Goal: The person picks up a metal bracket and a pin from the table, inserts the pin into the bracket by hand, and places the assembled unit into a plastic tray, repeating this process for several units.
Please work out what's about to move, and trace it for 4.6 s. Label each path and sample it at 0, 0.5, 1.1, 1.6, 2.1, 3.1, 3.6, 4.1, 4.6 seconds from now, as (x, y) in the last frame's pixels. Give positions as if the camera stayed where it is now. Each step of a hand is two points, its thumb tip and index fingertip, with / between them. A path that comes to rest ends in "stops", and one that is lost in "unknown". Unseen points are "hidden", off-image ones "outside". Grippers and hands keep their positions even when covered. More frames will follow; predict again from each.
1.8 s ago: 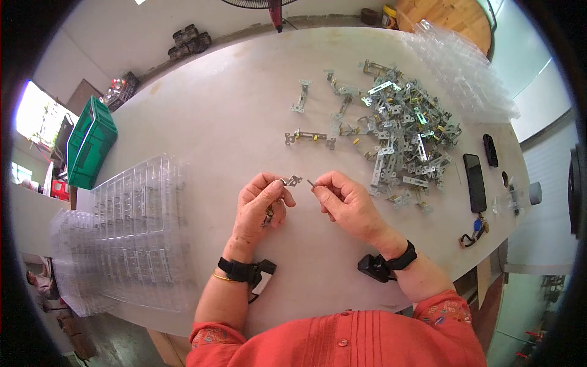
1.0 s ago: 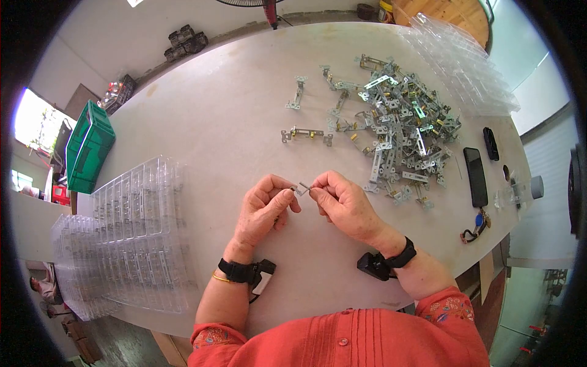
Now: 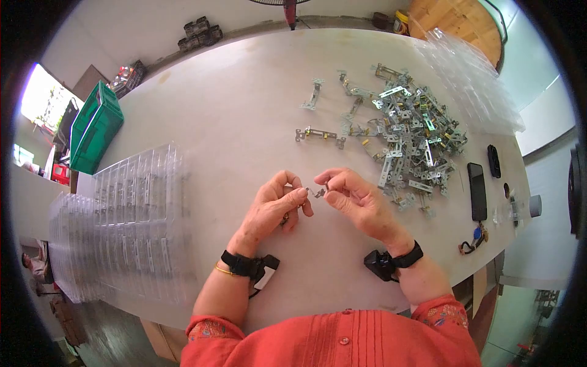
metal bracket with brass fitting: (307, 195) (308, 182) (317, 179) (292, 180) (302, 181) (304, 183) (305, 183) (304, 183) (309, 191)
thin metal pin: (326, 185) (338, 170) (341, 168) (330, 175) (320, 183) (319, 186) (320, 186) (320, 187) (318, 181)
left hand: (304, 188)/(300, 189) (277, 165)/(297, 176) (306, 195)/(302, 171) (286, 173)/(292, 158) (296, 179)/(302, 175) (297, 181)/(300, 174) (298, 183)/(301, 175) (298, 184)/(301, 176) (307, 193)/(303, 181)
right hand: (330, 194)/(330, 192) (339, 179)/(336, 181) (345, 173)/(337, 177) (332, 180)/(325, 184) (327, 189)/(321, 192) (326, 193)/(326, 195) (325, 193)/(328, 196) (326, 194)/(329, 197) (327, 191)/(323, 186)

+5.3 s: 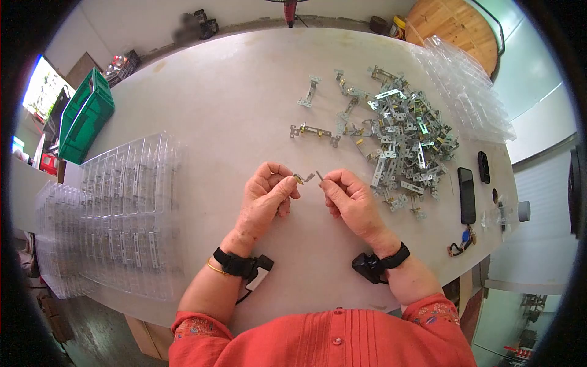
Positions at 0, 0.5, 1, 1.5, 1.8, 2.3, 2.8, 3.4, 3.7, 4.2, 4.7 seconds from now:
metal bracket with brass fitting: (299, 180) (300, 180) (312, 190) (309, 187) (305, 191) (317, 180) (310, 172) (312, 176) (304, 172) (301, 175) (294, 170)
thin metal pin: (320, 176) (317, 181) (312, 179) (323, 172) (322, 175) (332, 165) (316, 180) (313, 185) (321, 176) (324, 175) (328, 168)
left hand: (293, 178)/(291, 175) (292, 178)/(291, 175) (307, 194)/(300, 181) (307, 196)/(297, 176) (306, 192)/(301, 173) (302, 188)/(308, 181) (304, 190)/(301, 172) (301, 187)/(299, 173) (292, 183)/(289, 175) (293, 185)/(289, 175) (290, 178)/(284, 170)
right hand: (326, 182)/(324, 185) (322, 187)/(322, 190) (326, 183)/(317, 181) (327, 179)/(321, 177) (329, 179)/(322, 180) (338, 172)/(333, 171) (325, 187)/(323, 187) (322, 190)/(320, 195) (327, 184)/(325, 190) (330, 179)/(325, 186) (335, 174)/(330, 182)

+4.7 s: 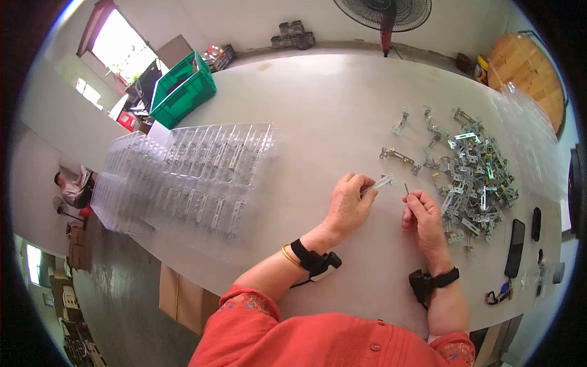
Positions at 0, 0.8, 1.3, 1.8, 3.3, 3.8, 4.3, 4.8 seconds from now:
metal bracket with brass fitting: (378, 184) (250, 140) (255, 146) hidden hidden hidden hidden hidden
metal bracket with brass fitting: (400, 158) (400, 158) (400, 158) (400, 158) (375, 187) (384, 188) (389, 195) (385, 197)
left hand: (373, 190)/(370, 183) (247, 145)/(241, 145) (250, 150)/(244, 151) (286, 145)/(282, 143) (379, 187)/(381, 183) (382, 187)/(382, 186) (385, 193)/(385, 192) (386, 201)/(385, 197)

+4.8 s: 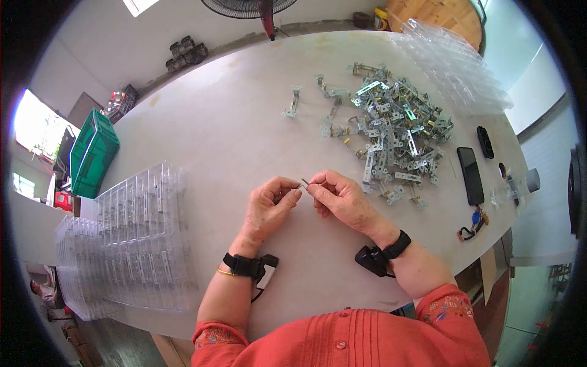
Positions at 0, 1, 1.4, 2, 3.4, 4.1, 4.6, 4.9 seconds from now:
thin metal pin: (305, 183) (310, 179) (306, 179) (316, 176) (315, 172) (306, 182) stops
left hand: (298, 193)/(296, 188) (284, 178)/(287, 178) (297, 190)/(298, 187) (295, 187)/(298, 186) (276, 168)/(289, 173) (288, 178)/(292, 192) (287, 179)/(287, 190) (287, 179)/(287, 190)
right hand: (313, 188)/(309, 190) (313, 185)/(314, 189) (320, 182)/(313, 185) (320, 184)/(318, 182) (318, 177)/(313, 181) (314, 188)/(314, 193) stops

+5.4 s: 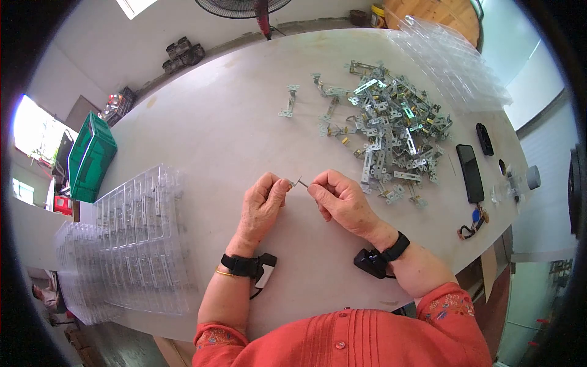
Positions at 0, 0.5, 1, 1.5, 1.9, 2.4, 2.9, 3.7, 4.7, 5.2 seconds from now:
metal bracket with brass fitting: (290, 184) (290, 183) (290, 185) (290, 185) (291, 185) (292, 185) (301, 191) (285, 189) (307, 195) (305, 188)
thin metal pin: (304, 183) (306, 182) (306, 184) (305, 184) (306, 184) (307, 185) (304, 183) (306, 179) (302, 185) (311, 173)
left hand: (285, 180)/(285, 192) (281, 177)/(286, 191) (283, 178)/(286, 192) (284, 179)/(285, 192) (284, 179)/(286, 192) (285, 179)/(287, 192) (296, 187)/(291, 195) (279, 175)/(286, 191) (302, 194)/(296, 201) (302, 192)/(294, 196)

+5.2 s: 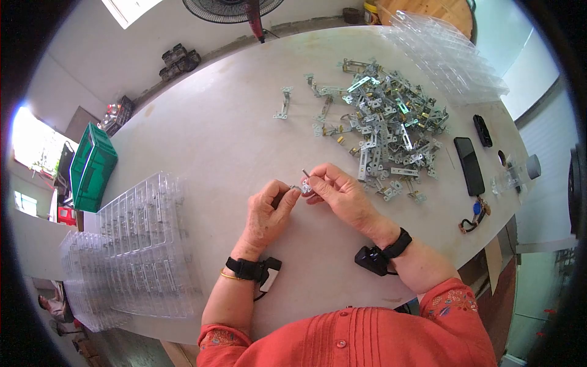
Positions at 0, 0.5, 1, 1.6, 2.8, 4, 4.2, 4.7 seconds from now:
metal bracket with brass fitting: (301, 189) (298, 190) (295, 172) (300, 176) (292, 180) (288, 182) (289, 182) (295, 189)
thin metal pin: (306, 173) (312, 169) (315, 162) (305, 178) (305, 179) (302, 180) stops
left hand: (298, 193)/(291, 197) (285, 184)/(287, 190) (288, 186)/(293, 182) (294, 191)/(292, 179) (289, 186)/(281, 160) (286, 183)/(287, 176) (286, 184)/(286, 177) (294, 193)/(293, 185)
right hand: (312, 178)/(309, 180) (318, 174)/(314, 177) (322, 169)/(320, 169) (312, 185)/(313, 189) (317, 187)/(313, 182) (310, 186)/(311, 188) (310, 186)/(312, 184) (308, 187)/(307, 186)

